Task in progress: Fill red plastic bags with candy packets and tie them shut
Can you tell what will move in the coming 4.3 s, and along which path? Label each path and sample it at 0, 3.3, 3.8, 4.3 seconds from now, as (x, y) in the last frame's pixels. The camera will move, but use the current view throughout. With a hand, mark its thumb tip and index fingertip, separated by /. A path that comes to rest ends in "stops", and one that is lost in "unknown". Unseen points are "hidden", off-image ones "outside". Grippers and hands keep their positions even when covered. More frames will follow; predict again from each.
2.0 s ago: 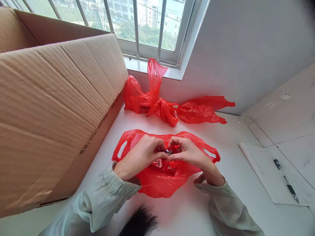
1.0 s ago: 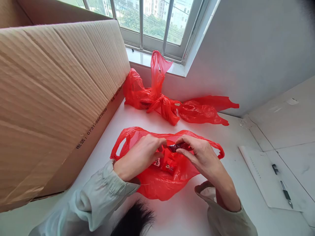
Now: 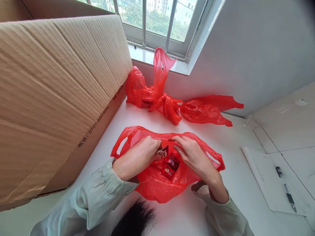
red plastic bag with candy: (165, 172) (160, 179) (169, 192) (157, 201)
left hand: (157, 152)/(155, 158) (136, 156)/(144, 128) (145, 146)/(150, 132) (130, 151)/(131, 139)
right hand: (174, 147)/(168, 143) (173, 167)/(162, 174) (185, 172)/(170, 170) (179, 171)/(169, 178)

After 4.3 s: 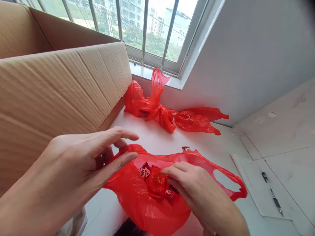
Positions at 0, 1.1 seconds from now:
left hand: (134, 153)/(134, 144) (135, 160)/(141, 152)
right hand: (175, 175)/(166, 182) (139, 182)/(136, 188)

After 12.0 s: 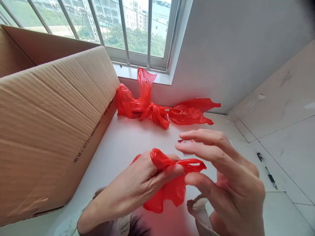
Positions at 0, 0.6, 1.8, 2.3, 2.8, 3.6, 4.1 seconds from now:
red plastic bag with candy: (165, 184) (166, 172) (154, 178) (171, 174) (175, 173) (174, 158) (171, 159)
right hand: (180, 175)/(175, 150) (172, 204)/(169, 212) (191, 151)/(191, 163) (199, 147)/(200, 155) (198, 145)/(202, 155) (200, 133)/(205, 143) (198, 134)/(203, 143)

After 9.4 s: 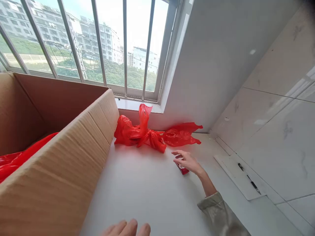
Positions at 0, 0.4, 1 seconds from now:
small knotted red plastic bag: (156, 140) (157, 143) (168, 172)
right hand: (174, 159)/(171, 154) (163, 153)/(159, 152) (172, 175)/(170, 171)

